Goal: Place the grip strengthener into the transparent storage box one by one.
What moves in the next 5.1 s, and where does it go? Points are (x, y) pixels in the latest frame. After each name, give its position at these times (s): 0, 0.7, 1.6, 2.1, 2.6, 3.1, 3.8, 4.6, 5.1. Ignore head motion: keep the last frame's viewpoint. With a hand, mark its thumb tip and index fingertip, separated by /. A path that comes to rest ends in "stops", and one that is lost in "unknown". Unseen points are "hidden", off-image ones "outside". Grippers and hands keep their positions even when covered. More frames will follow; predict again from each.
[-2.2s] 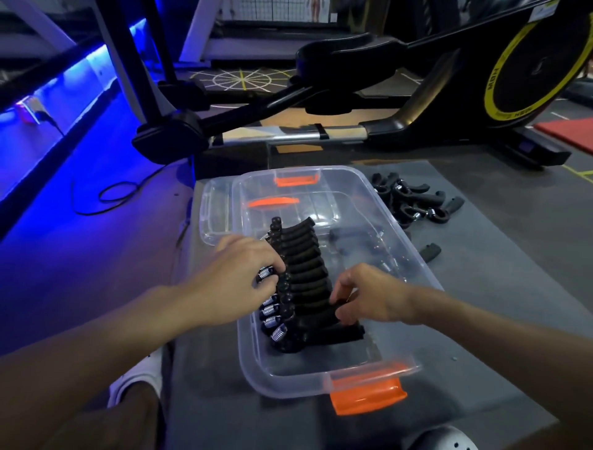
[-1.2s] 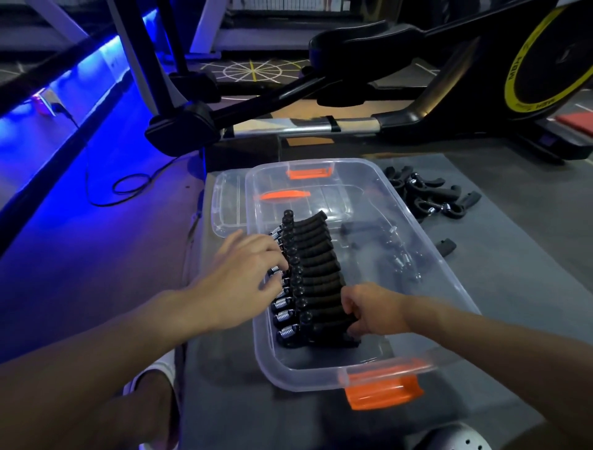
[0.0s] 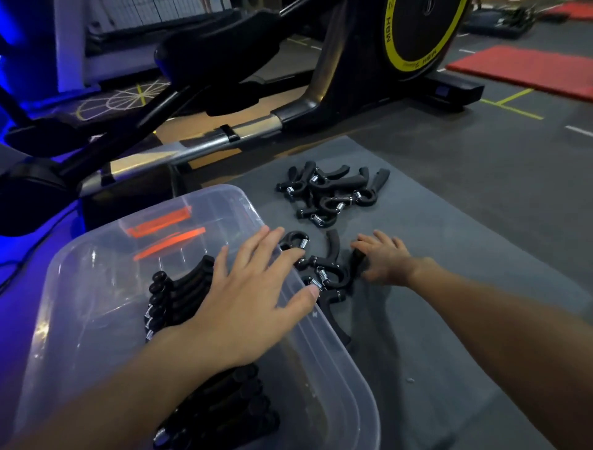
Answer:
black grip strengthener: (335, 264) (350, 273) (242, 266) (167, 395) outside outside stops
black grip strengthener: (329, 306) (329, 306) hidden hidden hidden hidden hidden (331, 311) (339, 297)
left hand: (314, 283)/(308, 243) (315, 285)/(308, 254) (179, 252)/(170, 209) (103, 433)/(91, 396) outside/(105, 440) outside/(106, 439) (108, 418)/(135, 403) (299, 311)/(309, 288) (296, 310)/(312, 284)
right hand: (360, 275)/(351, 244) (370, 302)/(369, 247) (284, 312)/(250, 203) (172, 372)/(157, 362) outside/(196, 445) outside/(224, 437) (213, 418)/(218, 387) (327, 339)/(349, 332) (361, 306)/(372, 301)

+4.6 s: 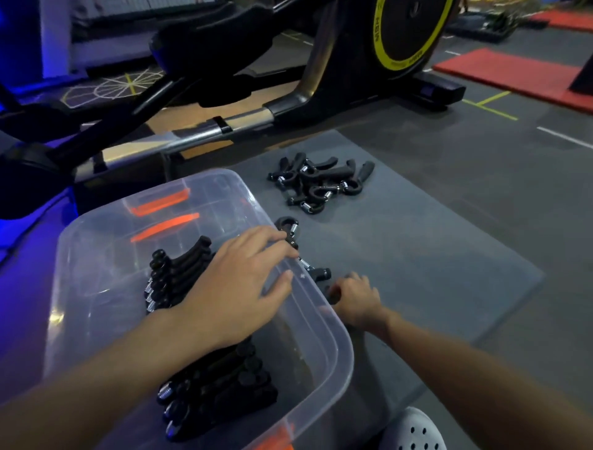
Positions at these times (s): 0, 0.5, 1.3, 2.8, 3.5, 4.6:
black grip strengthener: (318, 283) (325, 269) (143, 340) (197, 444) (200, 438) (200, 438)
black grip strengthener: (287, 231) (287, 231) hidden hidden hidden (311, 233)
left hand: (290, 270)/(298, 255) (287, 269)/(301, 252) (155, 297)/(153, 260) (109, 405)/(129, 387) (182, 283)/(194, 264) (293, 232)/(277, 196)
right hand: (314, 310)/(333, 305) (344, 281)/(354, 275) (242, 286)/(233, 268) (256, 413)/(242, 388) (270, 207)/(267, 211) (315, 232)/(330, 240)

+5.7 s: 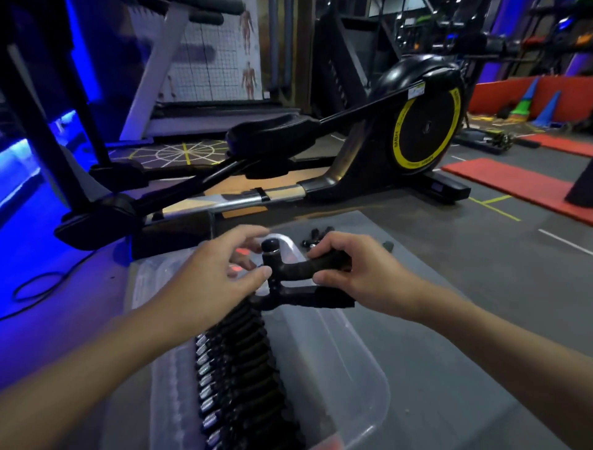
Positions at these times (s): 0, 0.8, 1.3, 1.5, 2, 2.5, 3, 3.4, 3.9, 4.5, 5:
transparent storage box with orange latches: (264, 353) (264, 353) (264, 353) (264, 353) (264, 353) (264, 353) (264, 353) (268, 359) (256, 370) (265, 369) (272, 371)
black grip strengthener: (296, 280) outside outside outside outside outside outside stops
left hand: (270, 270)/(276, 232) outside/(235, 425) (220, 414)/(222, 413) (218, 413)/(221, 412) (215, 415)/(220, 404) (206, 408)/(217, 388) (193, 382)/(193, 338) (212, 377)/(208, 328) (207, 356)/(206, 307) (180, 395)/(187, 353) (188, 355)/(196, 321)
right hand: (313, 274)/(309, 258) (283, 430)/(276, 422) (265, 448)/(271, 449) outside outside/(288, 444) (287, 445)/(296, 428) (271, 344)/(277, 334) (304, 306)/(312, 271) (318, 319)/(330, 295) (313, 248)/(322, 235) (220, 382)/(225, 353)

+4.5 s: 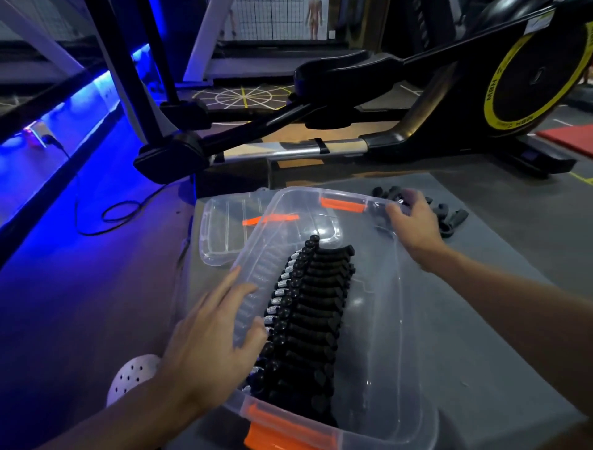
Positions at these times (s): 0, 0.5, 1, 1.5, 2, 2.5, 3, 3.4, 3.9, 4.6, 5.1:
transparent storage box with orange latches: (324, 315) (326, 319) (334, 316) (331, 319) (308, 312) (309, 284) (302, 248) stops
black grip strengthener: hidden hidden hidden hidden hidden (388, 194) (388, 194) (383, 195) (386, 199) (410, 233) (418, 247)
black grip strengthener: hidden hidden hidden hidden hidden (431, 198) (414, 212) (405, 219) (410, 227) (436, 271) (445, 278)
black grip strengthener: hidden hidden hidden hidden hidden (412, 219) (412, 219) (400, 225) (404, 233) (417, 275) (424, 293)
black grip strengthener: hidden hidden hidden hidden hidden hidden hidden hidden (438, 221) (469, 259) (472, 274)
left hand: (260, 323)/(262, 287) (265, 288)/(269, 258) (271, 280)/(272, 257) (272, 280)/(273, 256) (349, 195)/(347, 181) (371, 189)/(370, 179) (399, 188)/(382, 173) (401, 188)/(389, 165) (398, 188)/(387, 168) (413, 193)/(399, 183) (426, 206)/(413, 192)
right hand: (391, 203)/(401, 191) (290, 319)/(291, 294) (277, 416)/(251, 342) (272, 401)/(255, 344) (397, 228)/(409, 217) (388, 211)/(394, 200) (397, 199)/(408, 191) (370, 201)/(382, 191) (378, 215)/(387, 204) (401, 252)/(408, 239) (440, 223)/(447, 210)

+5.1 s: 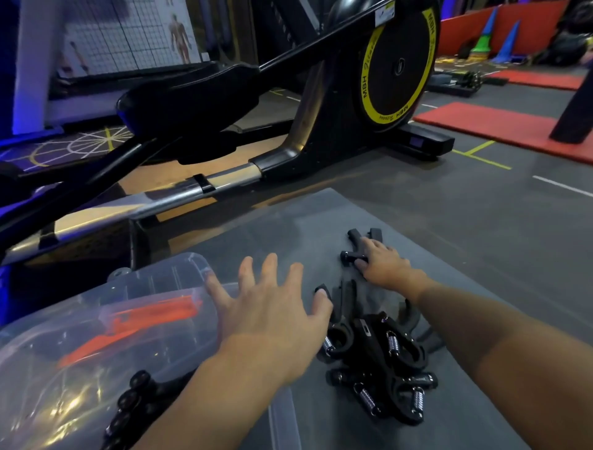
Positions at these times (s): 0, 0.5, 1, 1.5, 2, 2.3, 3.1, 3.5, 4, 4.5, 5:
black grip strengthener: (364, 251) (377, 243) (309, 316) outside (208, 447) outside outside stops
black grip strengthener: (335, 323) (335, 323) (335, 323) (335, 323) (335, 323) (335, 323) (335, 323) (331, 323) (330, 327) (334, 265) outside
left hand: (320, 284)/(299, 256) (316, 282)/(300, 259) (262, 338)/(297, 252) outside (213, 401)/(203, 392) (232, 405)/(215, 390) (265, 396)/(261, 323) outside/(271, 336) outside/(274, 344) (221, 352)/(218, 250) (54, 442)/(40, 402)
right hand: (356, 261)/(359, 240) (371, 268)/(380, 234) (345, 406)/(329, 230) outside/(247, 309) (226, 413)/(256, 318) (231, 415)/(254, 318) (354, 362)/(368, 357) (315, 359)/(331, 339) (322, 348)/(330, 348) (342, 269)/(346, 272) (199, 317)/(188, 324)

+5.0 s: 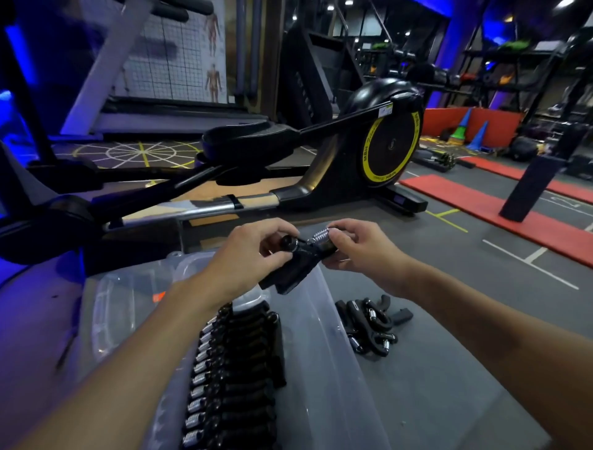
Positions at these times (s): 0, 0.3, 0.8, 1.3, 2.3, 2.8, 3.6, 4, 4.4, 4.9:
black grip strengthener: (301, 258) (273, 279) (280, 330) (289, 339) (295, 355) stops
black grip strengthener: (368, 329) (368, 329) (368, 329) (368, 329) (368, 329) (368, 329) (365, 322) (400, 318) (373, 270) (336, 256)
left hand: (291, 256)/(301, 238) (277, 265)/(281, 251) (290, 309)/(286, 301) (291, 316)/(281, 311) (304, 289)/(304, 288) (345, 299)/(337, 286) (346, 299)/(340, 289) (343, 292)/(345, 286) (355, 254)/(356, 234) (307, 234)/(311, 219)
right hand: (330, 232)/(321, 237) (304, 242)/(296, 247) (309, 316)/(318, 275) (315, 324)/(321, 277) (321, 308)/(321, 281) (385, 338)/(393, 323) (369, 351)/(384, 311) (386, 326)/(392, 278) (376, 300)/(387, 225) (363, 286)/(375, 218)

